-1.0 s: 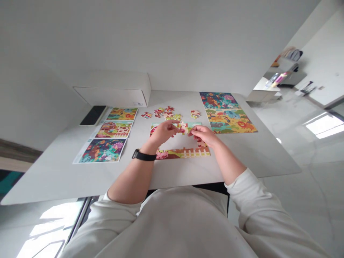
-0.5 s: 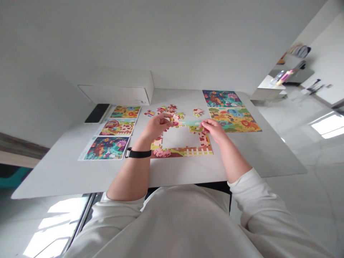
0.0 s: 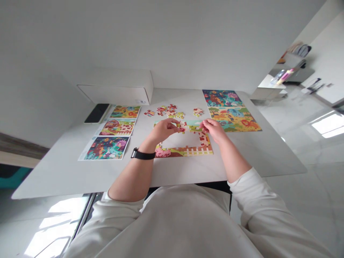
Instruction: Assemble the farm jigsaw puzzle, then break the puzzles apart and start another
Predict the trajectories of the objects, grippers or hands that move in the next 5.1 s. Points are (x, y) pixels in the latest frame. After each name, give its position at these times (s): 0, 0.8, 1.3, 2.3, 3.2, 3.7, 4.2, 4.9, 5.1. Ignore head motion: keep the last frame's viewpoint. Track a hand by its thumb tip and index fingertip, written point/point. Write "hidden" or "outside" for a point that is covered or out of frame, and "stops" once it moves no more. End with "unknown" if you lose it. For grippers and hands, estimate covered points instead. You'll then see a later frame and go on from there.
pink, white and green puzzle piece: (182, 127) (190, 137) (191, 138) (189, 137) (186, 136) stops
left hand: (182, 130)/(179, 125) (187, 137)/(188, 136) (184, 134)/(185, 136) (185, 140)/(188, 137) (182, 138)/(185, 135) (182, 138)/(185, 136) (182, 138)/(185, 136) (163, 108)/(166, 127) (150, 104)/(160, 126)
right hand: (202, 120)/(201, 125) (190, 138)/(191, 136) (191, 136)/(192, 136) (201, 127)/(201, 129) (199, 131)/(198, 133) (199, 132)/(197, 133) (199, 132)/(197, 132) (201, 127)/(200, 129) (205, 122)/(203, 122)

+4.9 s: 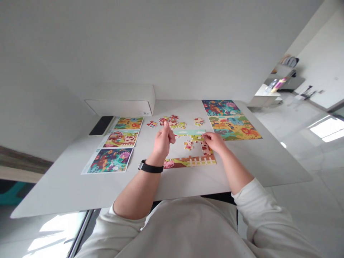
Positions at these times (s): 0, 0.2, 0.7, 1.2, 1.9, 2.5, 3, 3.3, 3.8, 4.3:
white puzzle piece with brown spots: (199, 121) (199, 121) (199, 121) (199, 120) (199, 130) (192, 132) (187, 136) (188, 138) (190, 137) (193, 143)
left hand: (167, 120)/(170, 138) (155, 117)/(164, 138) (148, 118)/(158, 136) (153, 122)/(158, 135) (171, 125)/(169, 135) (190, 136)/(184, 135) (188, 133)/(183, 137) (190, 135)/(186, 139) (191, 139)/(187, 136) (193, 144)/(191, 143)
right hand: (203, 137)/(201, 138) (206, 131)/(204, 131) (198, 121)/(200, 118) (200, 119)/(201, 118) (201, 128)/(202, 126) (195, 134)/(196, 127) (191, 137)/(191, 137) (191, 137)/(190, 137) (193, 135)/(193, 136) (191, 138)/(191, 139)

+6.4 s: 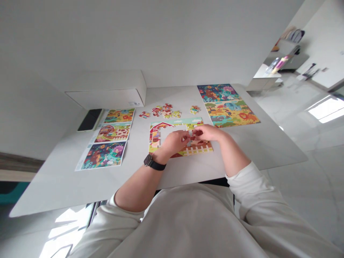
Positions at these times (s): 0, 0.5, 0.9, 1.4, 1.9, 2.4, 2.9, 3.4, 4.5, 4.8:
left hand: (187, 140)/(190, 140) (192, 147)/(197, 147) (193, 149)/(197, 148) (192, 150)/(198, 149) (186, 138)/(187, 134) (181, 136)/(180, 132) (182, 138)/(180, 133) stops
right hand: (195, 139)/(193, 137) (197, 136)/(193, 134) (200, 138)/(201, 136) (201, 140)/(200, 136) (200, 140)/(200, 137) (199, 128)/(200, 129) (199, 129)/(199, 130) (198, 130)/(199, 131) stops

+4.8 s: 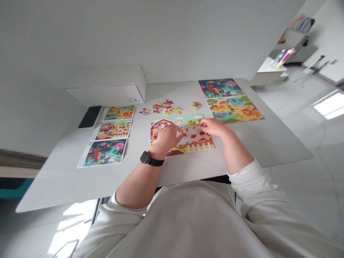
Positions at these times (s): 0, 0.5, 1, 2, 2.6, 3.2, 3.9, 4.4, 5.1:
red-brown and white patterned puzzle piece: (167, 105) (167, 105) (167, 105) (166, 105) (174, 98) (189, 118) (187, 121) (189, 124) (191, 126)
left hand: (182, 134)/(179, 131) (182, 134)/(180, 130) (182, 125)/(183, 128) (192, 132)/(186, 141) (184, 124)/(181, 133) (185, 123)/(183, 123) (184, 124)/(182, 123) (184, 128)/(185, 124) (189, 131)/(188, 133)
right hand: (199, 129)/(200, 129) (200, 127)/(200, 128) (201, 118)/(199, 117) (170, 111)/(171, 108) (175, 104)/(177, 99) (189, 121)/(191, 120) (191, 121)/(193, 120) (192, 126)/(193, 123) (192, 125)/(193, 122)

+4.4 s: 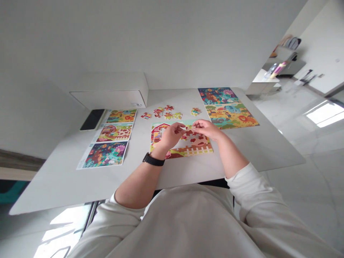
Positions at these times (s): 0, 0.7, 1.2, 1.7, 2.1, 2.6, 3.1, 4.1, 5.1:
red-brown and white patterned puzzle piece: (189, 128) (190, 130) (187, 125) (193, 128) (191, 132) (191, 134) (191, 134) (192, 135) (194, 134)
left hand: (184, 132)/(185, 128) (189, 135)/(187, 137) (190, 132)/(187, 134) (181, 135)/(182, 127) (182, 140)/(186, 132) (182, 141)/(187, 138) (183, 140)/(188, 138) (183, 140)/(189, 138) (189, 144)/(194, 142)
right hand: (191, 130)/(193, 128) (192, 130)/(193, 127) (189, 127)/(191, 129) (195, 128)/(195, 125) (194, 132)/(194, 130) (195, 132)/(193, 132) (195, 133)/(193, 132) (199, 136)/(196, 133) (197, 136)/(197, 132)

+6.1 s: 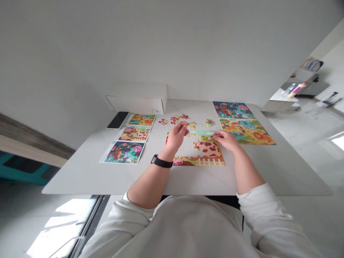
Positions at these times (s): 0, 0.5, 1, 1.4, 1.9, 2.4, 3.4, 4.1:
yellow-green puzzle piece: (192, 125) (192, 125) (192, 125) (192, 124) (204, 123) (201, 132) (196, 135) (198, 132)
left hand: (186, 125)/(189, 126) (149, 115)/(152, 125) (154, 119)/(154, 123) (155, 119)/(156, 122) (167, 117)/(165, 120) (192, 132)/(188, 130) (193, 135)/(190, 134) (193, 139)/(194, 130)
right hand: (213, 137)/(213, 137) (212, 133)/(211, 130) (194, 126)/(194, 121) (193, 128)/(192, 123) (204, 121)/(208, 121) (202, 130)/(203, 132) (199, 136)/(197, 132) (202, 132)/(201, 129)

